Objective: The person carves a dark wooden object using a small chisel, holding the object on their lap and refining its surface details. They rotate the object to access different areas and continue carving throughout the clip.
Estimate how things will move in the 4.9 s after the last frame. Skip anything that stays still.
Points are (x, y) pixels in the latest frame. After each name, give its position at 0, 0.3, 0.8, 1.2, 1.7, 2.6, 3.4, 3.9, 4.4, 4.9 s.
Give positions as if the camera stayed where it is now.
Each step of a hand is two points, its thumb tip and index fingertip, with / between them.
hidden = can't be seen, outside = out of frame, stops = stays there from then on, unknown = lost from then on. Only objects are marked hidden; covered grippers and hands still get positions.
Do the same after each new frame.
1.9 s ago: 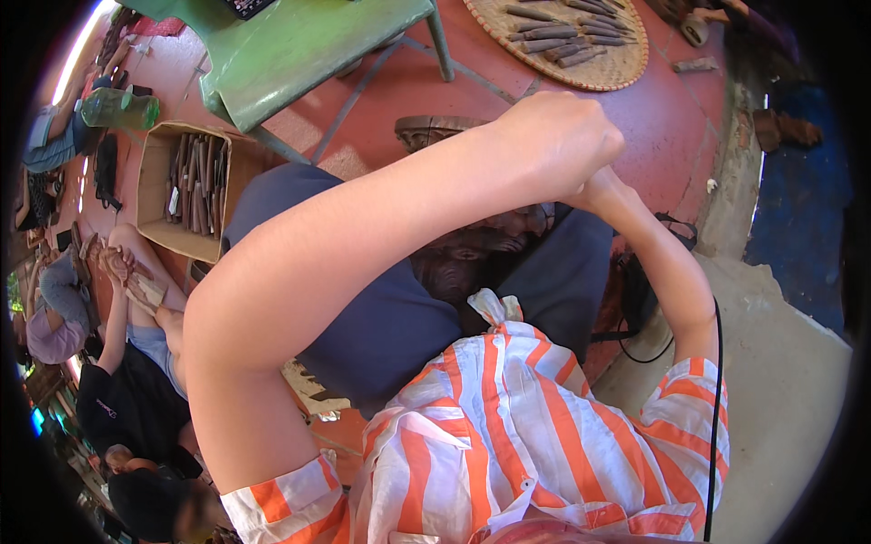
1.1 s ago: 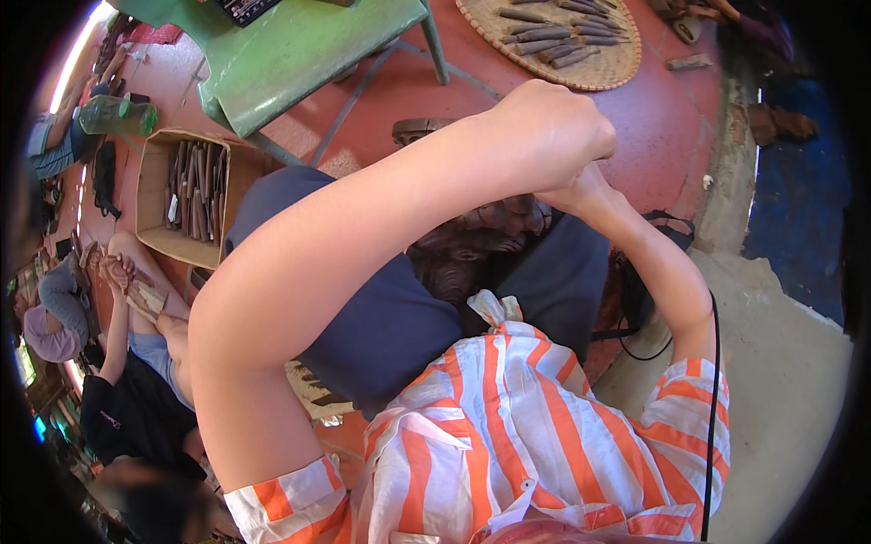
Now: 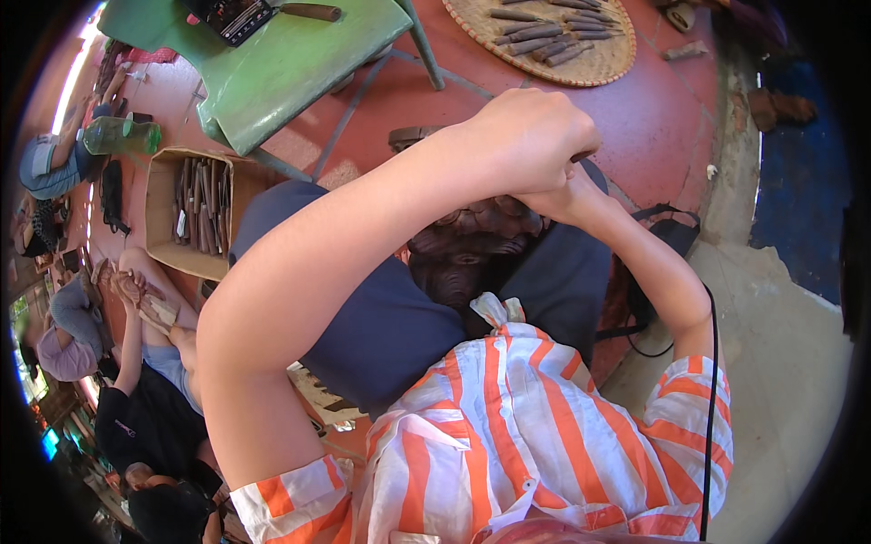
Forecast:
left hand: (560, 166)/(568, 151) (560, 170)/(567, 156) (560, 165)/(567, 150) (562, 163)/(570, 148) (549, 164)/(554, 148) (532, 160)/(545, 143) (534, 163)/(543, 149) (535, 154)/(536, 142) (535, 162)/(539, 148) (533, 166)/(536, 149)

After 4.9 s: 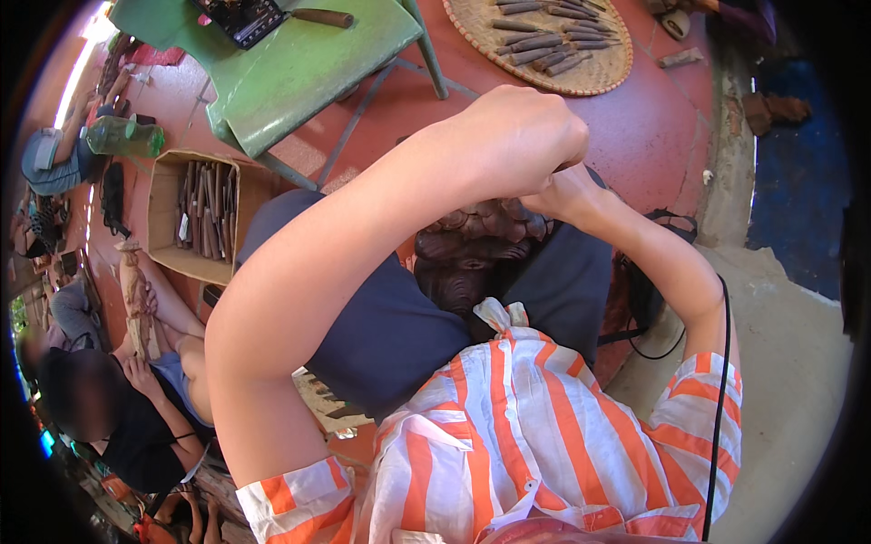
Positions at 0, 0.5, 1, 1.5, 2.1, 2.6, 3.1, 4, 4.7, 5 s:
dark carved wooden statue with lotus base: (475, 226) (474, 223) (469, 222) (471, 220) (470, 220) (469, 220) (470, 218) (468, 220) (489, 218) (486, 212)
small flat metal chisel: hidden hidden hidden hidden hidden hidden hidden hidden (632, 213) (614, 204)
left hand: (539, 171)/(542, 155) (523, 166)/(527, 151) (514, 163)/(517, 148) (510, 162)/(515, 145) (501, 160)/(507, 143) (487, 154)/(494, 140) (488, 152)/(494, 138) (496, 167)/(498, 150) (451, 207)/(441, 183) (463, 342)/(479, 324)
right hand: (503, 182)/(497, 164) (496, 181)/(494, 158) (489, 179)/(488, 155) (489, 179)/(492, 153) (488, 175)/(489, 152) (482, 176)/(472, 153) (488, 171)/(474, 150) (480, 172)/(471, 149) (596, 201)/(595, 199) (575, 196)/(578, 197)

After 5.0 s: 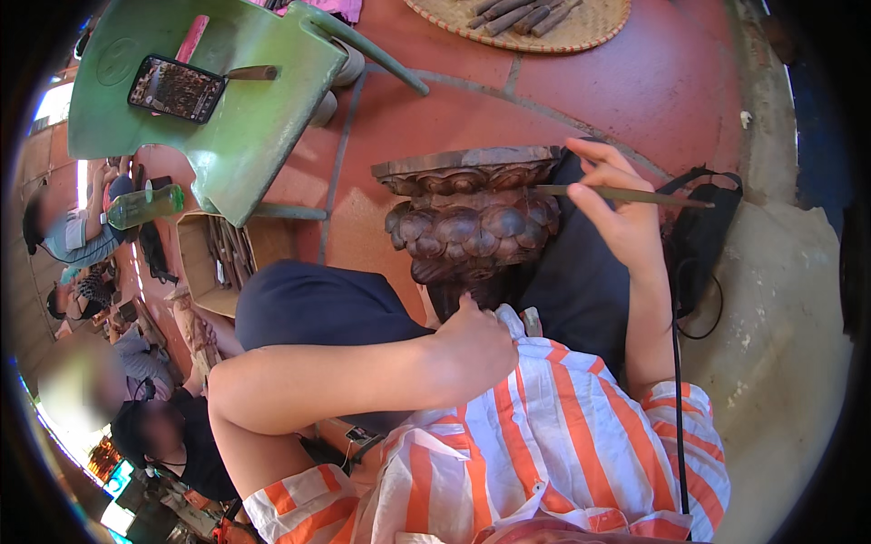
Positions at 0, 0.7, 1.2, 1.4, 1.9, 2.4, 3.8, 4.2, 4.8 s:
dark carved wooden statue with lotus base: (471, 228) (462, 227) (458, 227) (453, 227) (454, 226) (452, 227) (459, 225) (468, 227) (468, 224)
small flat metal chisel: (623, 194) (579, 181) (554, 184) (547, 180) (566, 216) (556, 203) (584, 193) (606, 188) (573, 181)
left hand: (467, 364)/(485, 343) (471, 342)/(495, 317) (481, 342)/(499, 317) (477, 346)/(497, 321) (478, 341)/(501, 318) (478, 343)/(500, 321) (470, 344)/(497, 319) (477, 339)/(498, 320) (477, 338)/(502, 317)
right hand: (572, 192)/(578, 192) (520, 199)/(528, 191) (501, 200)/(512, 192) (489, 196)/(501, 192) (503, 209)/(512, 204) (497, 200)/(508, 199) (524, 196)/(532, 193) (548, 193)/(555, 191) (526, 197)/(532, 186)

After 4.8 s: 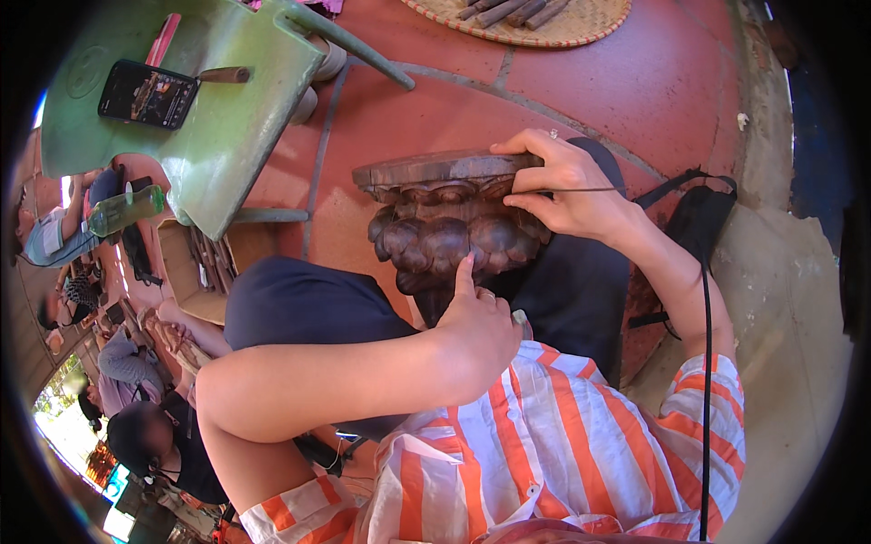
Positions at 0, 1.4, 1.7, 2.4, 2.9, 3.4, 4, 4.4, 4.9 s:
small flat metal chisel: (566, 190) (552, 187) (569, 207) (549, 195) (566, 204) (560, 202) (557, 195) (596, 174) (572, 201)

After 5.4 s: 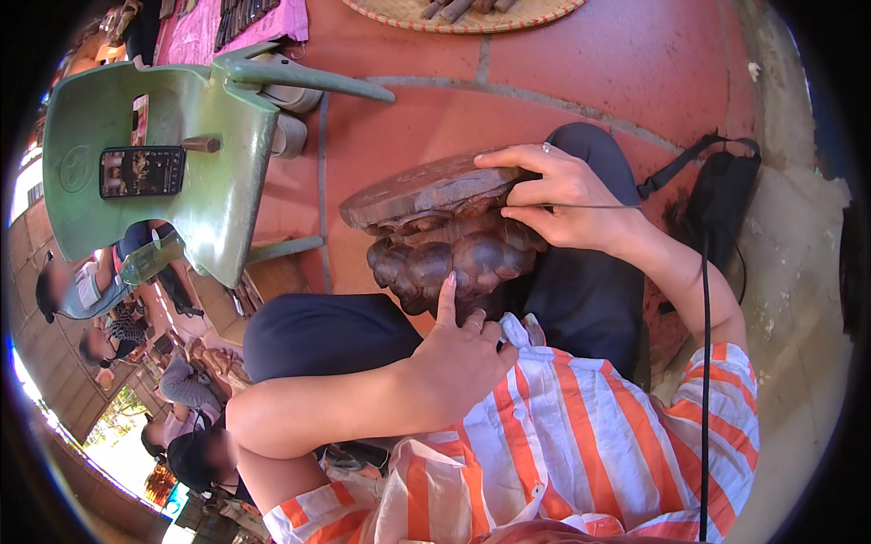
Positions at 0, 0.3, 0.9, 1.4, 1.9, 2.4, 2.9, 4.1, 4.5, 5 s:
small flat metal chisel: (572, 205) (558, 194) (561, 206) (561, 202) (555, 219) (553, 201) (557, 216) (556, 213) (553, 217) (559, 220)

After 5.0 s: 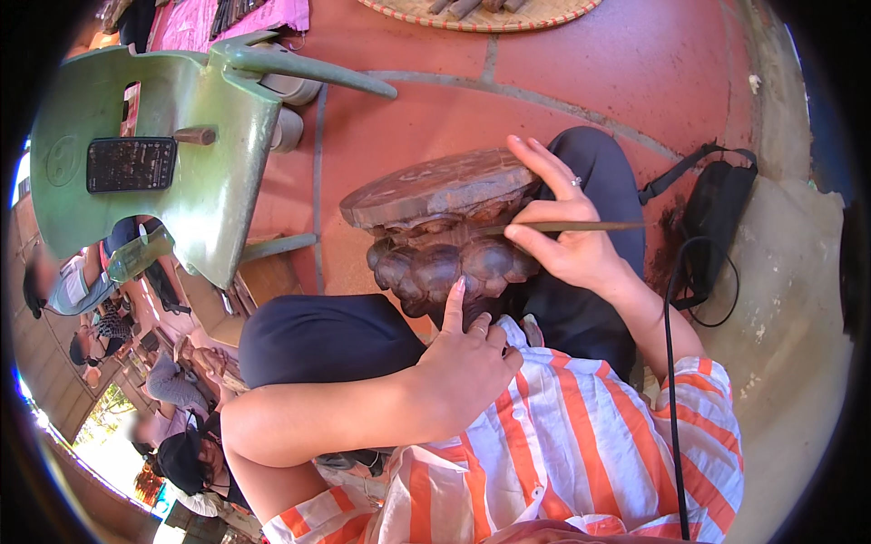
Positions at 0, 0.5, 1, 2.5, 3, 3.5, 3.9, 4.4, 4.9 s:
small flat metal chisel: (568, 226) (582, 215) (586, 204) (581, 206) (585, 207) (583, 208) (585, 206) (578, 201) (583, 213)
right hand: (516, 232)/(522, 227) (533, 229)/(540, 223) (534, 226)/(535, 218) (526, 222)/(529, 216) (527, 222)/(531, 214) (524, 222)/(530, 213) (521, 218)/(525, 209) (518, 215)/(527, 210) (521, 226)/(530, 220)

